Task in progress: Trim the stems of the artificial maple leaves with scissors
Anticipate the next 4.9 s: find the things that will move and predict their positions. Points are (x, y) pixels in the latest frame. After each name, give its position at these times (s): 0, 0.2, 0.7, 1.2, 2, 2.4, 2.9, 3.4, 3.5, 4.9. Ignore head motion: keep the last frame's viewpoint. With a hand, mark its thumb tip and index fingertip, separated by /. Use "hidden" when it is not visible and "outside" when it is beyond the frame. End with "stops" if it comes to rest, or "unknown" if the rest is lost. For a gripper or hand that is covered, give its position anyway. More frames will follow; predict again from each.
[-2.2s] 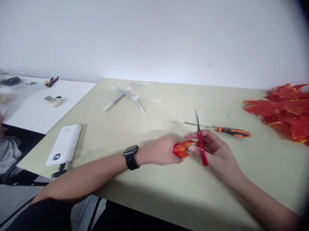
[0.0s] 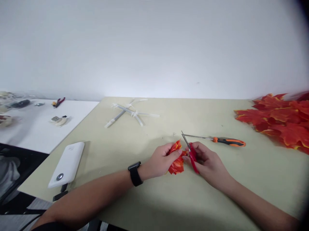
red-orange artificial maple leaf: (177, 160) (177, 159) (176, 159) (177, 160) (179, 166) (179, 167) (176, 161) (174, 155) stops
left hand: (184, 149)/(180, 156) (184, 150)/(179, 155) (183, 148)/(177, 151) (183, 147)/(179, 149) (182, 152)/(180, 150) (182, 154)/(181, 150) (178, 147)/(176, 144) (172, 143)/(170, 139) (172, 143)/(170, 139) (171, 144)/(166, 137)

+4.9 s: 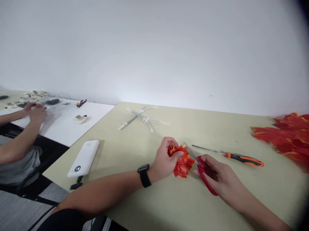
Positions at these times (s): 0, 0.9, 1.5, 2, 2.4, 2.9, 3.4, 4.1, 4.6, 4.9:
red-orange artificial maple leaf: (182, 162) (184, 164) (185, 161) (186, 166) (184, 165) (183, 166) stops
left hand: (181, 152)/(176, 145) (187, 154)/(184, 154) (185, 150)/(182, 153) (185, 152)/(184, 156) (183, 150)/(183, 154) (185, 150)/(184, 155) (185, 151)/(184, 157) (187, 154)/(187, 159) stops
right hand: (193, 173)/(199, 172) (198, 166)/(197, 168) (195, 169)/(200, 161) (196, 167)/(200, 167) (194, 170)/(197, 168) (194, 169)/(198, 167) (195, 171)/(202, 166) (195, 174)/(200, 170) stops

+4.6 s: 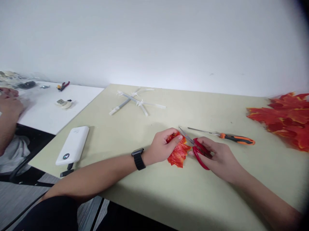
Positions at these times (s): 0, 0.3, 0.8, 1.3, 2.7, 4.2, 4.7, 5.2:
red-orange artificial maple leaf: (179, 151) (178, 151) (179, 151) (178, 152) (178, 146) (171, 131) (174, 138) (182, 120)
red-handled scissors: (196, 146) (195, 146) (195, 145) (195, 144) (199, 144) (200, 153) (194, 153) (203, 141)
left hand: (183, 136)/(181, 142) (183, 136)/(180, 142) (182, 136)/(180, 142) (183, 136)/(179, 142) (179, 130)/(175, 136) (167, 119)/(160, 123) (171, 124)/(165, 128) (175, 126)/(165, 114)
right hand: (189, 155)/(194, 151) (190, 155)/(194, 150) (190, 155)/(195, 151) (191, 153)/(194, 149) (193, 150)/(198, 148) (190, 154)/(195, 158) (189, 157)/(194, 161) (197, 142)/(199, 148)

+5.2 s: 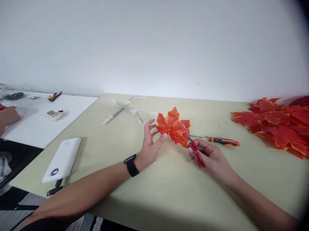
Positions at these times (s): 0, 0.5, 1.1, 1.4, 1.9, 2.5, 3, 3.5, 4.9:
red-orange artificial maple leaf: (173, 127) (169, 131) (171, 132) (166, 130) (173, 136) (170, 140) (166, 139) (167, 139) (169, 141)
red-handled scissors: (193, 146) (191, 148) (192, 152) (194, 153) (192, 159) (188, 157) (185, 152) (184, 150) (185, 149)
left hand: (166, 133)/(157, 121) (168, 136)/(164, 129) (168, 137)/(170, 141) (163, 131)/(165, 142) (167, 134)/(164, 143) (173, 141)/(171, 146) (171, 139)/(171, 143) (169, 138)/(170, 144) (168, 135)/(166, 141)
right hand: (187, 148)/(190, 153) (185, 151)/(188, 155) (185, 149)/(187, 153) (185, 151)/(188, 153) (182, 157)/(188, 157) (181, 160)/(185, 160) (180, 159)/(186, 161) (181, 158)/(183, 157) (182, 154)/(183, 151)

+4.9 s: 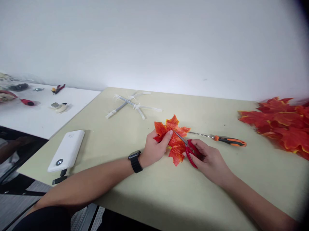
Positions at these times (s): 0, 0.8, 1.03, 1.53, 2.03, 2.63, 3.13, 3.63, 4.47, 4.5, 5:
red-handled scissors: (189, 146) (193, 142) (194, 141) (210, 131) (213, 126) (212, 124) hidden hidden hidden hidden hidden
copper-handled metal scissors: hidden hidden hidden hidden outside outside outside outside (230, 164) (229, 163) (221, 161)
left hand: (172, 132)/(170, 137) (167, 125)/(164, 130) (168, 125)/(164, 130) (169, 127)/(167, 130) stops
right hand: (186, 152)/(187, 148) (191, 147)/(191, 146) (193, 147)/(189, 143) (212, 136)/(208, 131) (219, 130)/(213, 126) (231, 147)/(226, 140) (308, 192)/outside (307, 188)/outside (240, 170)/(237, 168) (238, 169)/(235, 168) (231, 171)/(235, 174)

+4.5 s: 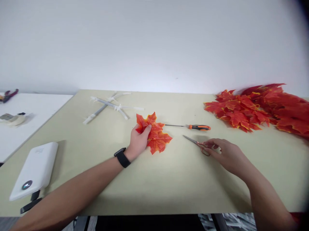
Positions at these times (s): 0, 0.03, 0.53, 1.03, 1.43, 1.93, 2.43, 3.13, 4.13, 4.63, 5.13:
red-orange artificial maple leaf: (154, 132) (154, 132) (153, 133) (153, 133) (154, 136) (159, 149) (162, 151) (167, 159) (164, 156) (156, 158) (155, 157)
copper-handled metal scissors: (199, 144) (198, 144) (193, 144) (192, 139) (186, 124) (181, 127) (179, 131) (177, 133) (178, 133) (181, 135) (180, 142)
left hand: (152, 124)/(150, 126) (152, 124)/(150, 126) (152, 124)/(150, 127) (152, 124)/(150, 126) (153, 124)/(153, 127) (166, 136)/(162, 139) (163, 133)/(160, 125) (168, 142)/(166, 140) (169, 142)/(162, 145) (167, 141)/(164, 145) (166, 142)/(163, 145)
right hand: (207, 148)/(206, 147) (206, 147)/(205, 147) (202, 150)/(205, 152) (198, 145)/(199, 147) (186, 132)/(187, 137) (177, 134)/(180, 138) (172, 138)/(179, 141) (172, 139)/(177, 143) (171, 140)/(178, 144) (176, 144)/(186, 144) (180, 148)/(187, 150)

